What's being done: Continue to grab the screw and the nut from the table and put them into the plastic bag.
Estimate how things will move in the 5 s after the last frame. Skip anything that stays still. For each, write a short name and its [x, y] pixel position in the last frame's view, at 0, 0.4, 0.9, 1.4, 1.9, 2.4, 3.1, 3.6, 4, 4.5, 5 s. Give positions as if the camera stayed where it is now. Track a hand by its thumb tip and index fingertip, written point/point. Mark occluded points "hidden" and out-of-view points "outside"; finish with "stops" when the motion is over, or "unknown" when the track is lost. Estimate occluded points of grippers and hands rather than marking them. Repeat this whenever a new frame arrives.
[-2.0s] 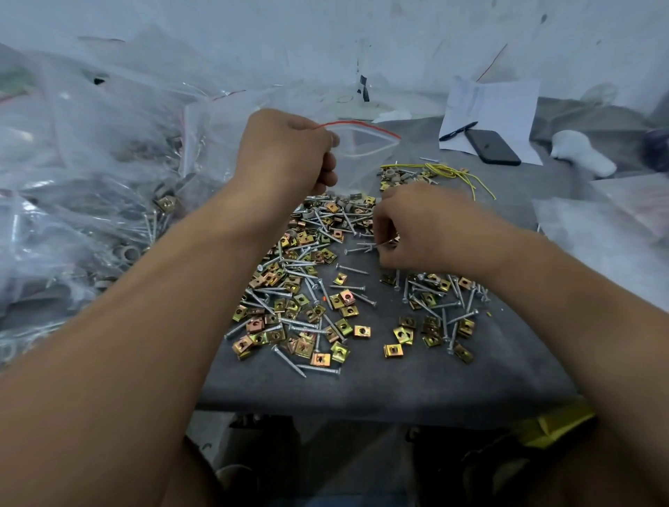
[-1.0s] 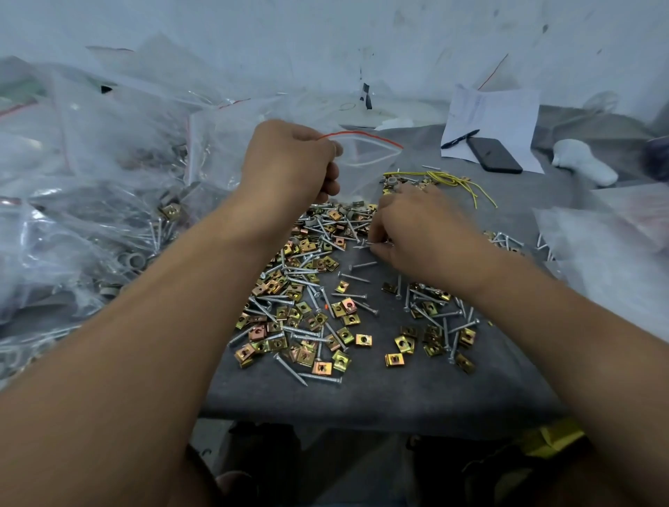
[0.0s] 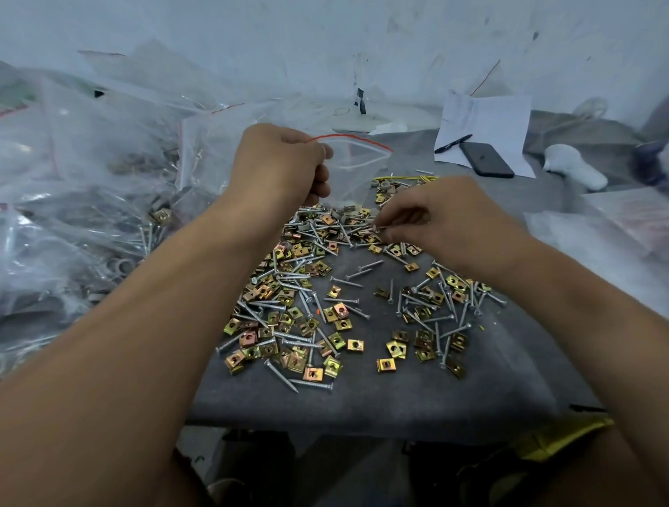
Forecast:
clear zip bag with red strip: [347, 172] [344, 172] [341, 173] [361, 177] [380, 189] [366, 191] [344, 172] [340, 172] [343, 172] [341, 172] [366, 189]
small bunch of silver screws: [376, 228] [368, 260] [369, 247] [411, 170] [403, 175] hidden hidden hidden hidden hidden hidden
small bunch of silver screws: hidden hidden hidden [364, 279] [364, 279] [364, 279] [362, 279] [338, 285] [352, 251] [373, 202] [397, 144]
left hand: [313, 152]/[328, 159] [309, 153]/[325, 159] [306, 153]/[324, 159] [326, 154]/[341, 161] [366, 159]/[382, 158] [348, 166]/[378, 163] [317, 144]/[335, 153] [309, 144]/[329, 153] [313, 145]/[330, 152] [308, 147]/[328, 152] [340, 163]/[354, 169]
right hand: [383, 238]/[375, 225] [379, 256]/[359, 253] [379, 259]/[372, 244] [418, 190]/[410, 177] [400, 184]/[398, 170] [376, 196]/[374, 168] [362, 272]/[360, 266] [342, 284]/[353, 285] [330, 259]/[340, 260] [319, 283]/[330, 277] [399, 127]/[392, 139]

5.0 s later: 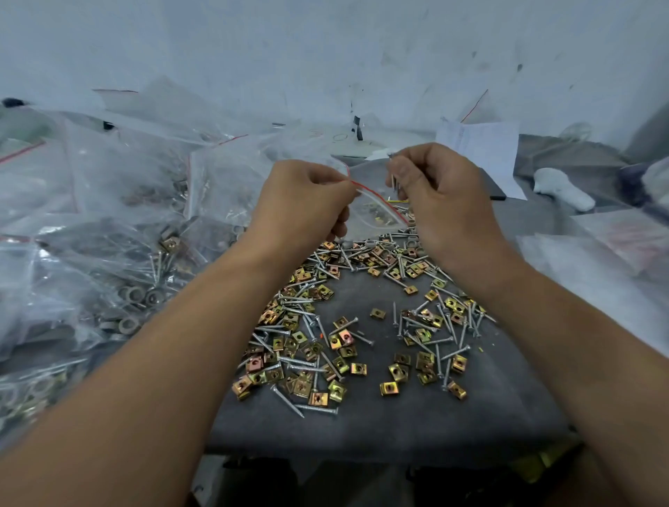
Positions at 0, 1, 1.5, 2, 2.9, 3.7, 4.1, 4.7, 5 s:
clear zip bag with red strip: [366, 217] [355, 211] [355, 211] [349, 211] stops
bunch of gray plastic caps: hidden hidden hidden hidden [412, 241] [409, 238] [411, 230] [411, 231] [414, 223]
left hand: [341, 194]/[355, 199] [326, 188]/[342, 196] [329, 186]/[342, 195] [321, 185]/[333, 194] stops

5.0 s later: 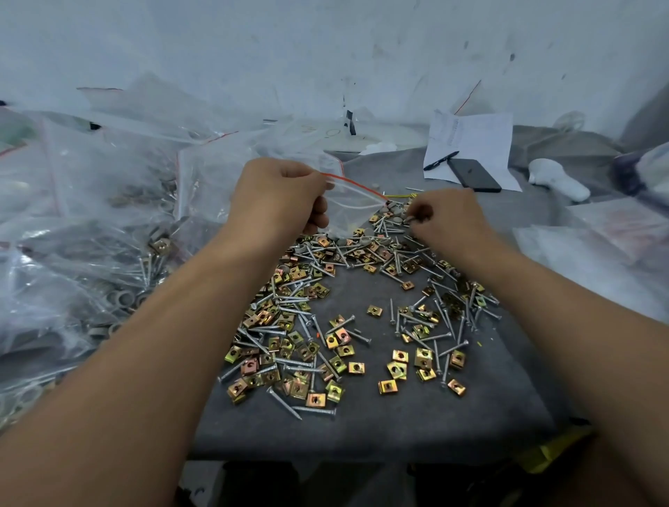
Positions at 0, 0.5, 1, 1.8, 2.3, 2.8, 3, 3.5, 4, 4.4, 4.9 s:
clear zip bag with red strip: [343, 208] [354, 210] [351, 211] [334, 196] [297, 175] [298, 184] [301, 186] [303, 189] [309, 191] [341, 196] [334, 193]
bunch of gray plastic caps: [410, 217] [400, 159] [363, 192] [336, 226] [301, 210] hidden hidden hidden hidden hidden hidden
gray plastic cap: hidden hidden hidden hidden hidden hidden [338, 238] [345, 234] [361, 200] [350, 166] hidden
left hand: [314, 185]/[330, 192] [325, 187]/[338, 195] [329, 186]/[347, 193] [301, 174]/[323, 176] [261, 143]/[281, 134] [260, 155]/[280, 145] [264, 159]/[285, 151] [267, 164]/[289, 156] [274, 164]/[295, 161] [315, 168]/[339, 167] [303, 161]/[325, 161]
right hand: [413, 218]/[407, 214] [409, 160]/[400, 148] [366, 196]/[361, 184] [405, 145]/[406, 141] [345, 241]/[324, 232] [344, 241]/[335, 232] [342, 239]/[339, 230] [348, 241]/[338, 227] [364, 207]/[361, 190] [352, 180]/[347, 151] [347, 180]/[354, 161]

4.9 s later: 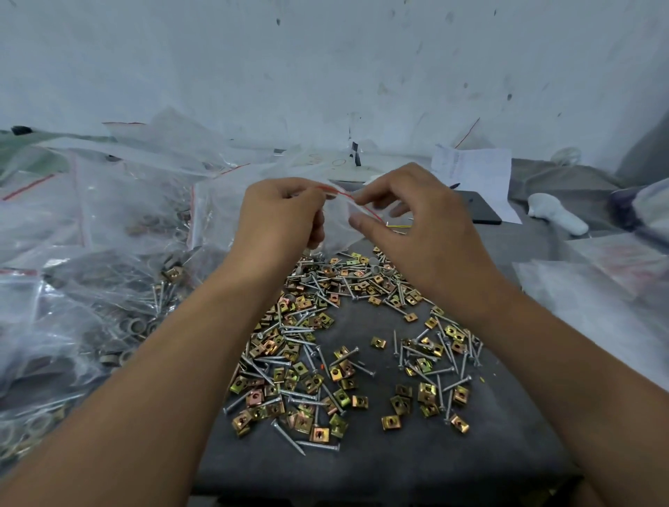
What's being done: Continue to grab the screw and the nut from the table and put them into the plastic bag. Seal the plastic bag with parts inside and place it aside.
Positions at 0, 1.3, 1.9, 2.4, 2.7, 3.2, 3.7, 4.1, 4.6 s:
clear zip bag with red strip: [341, 228] [371, 245] [372, 245] [369, 248] [367, 246] [362, 247] [360, 247] [357, 247] [348, 242]
left hand: [312, 198]/[333, 198] [338, 180]/[333, 178] [366, 195]/[360, 198] [375, 203]/[367, 196] [368, 195]/[365, 189] [375, 196]/[364, 192] [374, 199]/[372, 185] [376, 202]/[373, 194] [360, 186]/[357, 182]
right hand: [354, 218]/[361, 199] [429, 187]/[428, 185] [395, 212]/[399, 203] [389, 208]/[394, 204] [395, 205]/[403, 199] [390, 202]/[394, 195] [394, 199]/[398, 193] [389, 211]/[392, 207] [401, 199]/[398, 192]

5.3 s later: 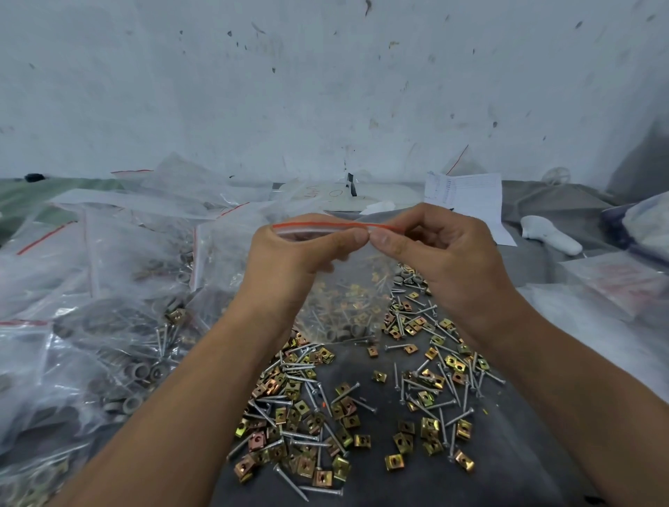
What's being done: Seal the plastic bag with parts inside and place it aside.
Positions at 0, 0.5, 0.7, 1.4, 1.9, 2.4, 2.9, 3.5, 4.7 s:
clear zip bag with red strip: [345, 283] [349, 278] [355, 275] [342, 265] [404, 248] [310, 231] stops
clear zip bag: hidden hidden hidden hidden hidden hidden hidden [608, 364] [649, 393]
left hand: [360, 238]/[354, 234] [349, 227]/[350, 227] [340, 228]/[341, 228] [310, 208]/[321, 212] [380, 275]/[406, 277] [286, 229]/[308, 219] [273, 239]/[297, 261] [317, 268]/[328, 284] [313, 262]/[326, 280]
right hand: [378, 237]/[379, 236] [394, 224]/[386, 224] [404, 220]/[397, 220] [414, 217]/[404, 212] [458, 193]/[447, 191] [413, 244]/[401, 255] [395, 259]/[393, 267] [526, 323]/[550, 309] [613, 376]/[619, 352]

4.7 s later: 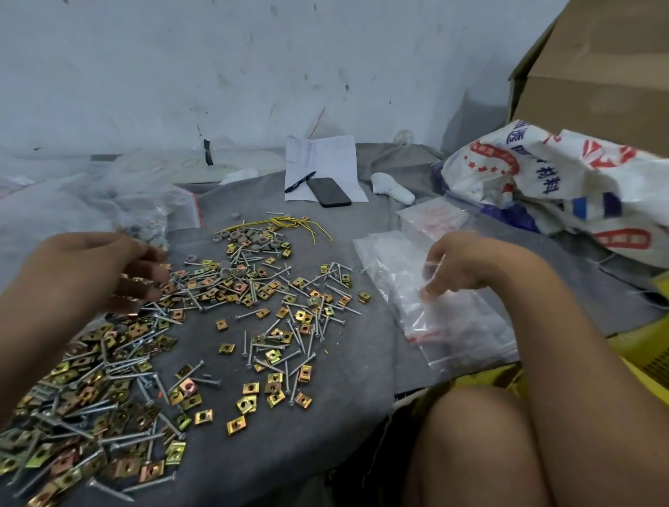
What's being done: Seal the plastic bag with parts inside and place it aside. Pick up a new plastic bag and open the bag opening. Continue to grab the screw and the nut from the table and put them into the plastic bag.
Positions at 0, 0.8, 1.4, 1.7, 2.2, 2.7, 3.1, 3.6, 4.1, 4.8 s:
clear zip bag: [444, 303] [236, 221] [157, 223] [188, 265] [182, 244] [206, 248] [209, 250] [196, 252] stops
brass clip nuts: hidden hidden hidden hidden hidden hidden hidden [259, 293] [262, 296] [261, 276]
left hand: [136, 243]/[157, 261] [209, 236]/[221, 246] [198, 233]/[175, 253] [194, 247]/[172, 266] [148, 211]/[163, 213] [165, 248]/[176, 229] [179, 242]/[182, 248] [158, 234]/[163, 246] [147, 238]/[152, 247] [153, 237]/[155, 249]
right hand: [421, 296]/[427, 276] [278, 181]/[282, 187] [181, 259]/[190, 225] [209, 239]/[196, 231] [195, 223]/[217, 220] [235, 227]/[243, 215] [228, 231]/[242, 217] [251, 295]/[264, 287] [258, 296]/[257, 287] [270, 287]/[259, 270]

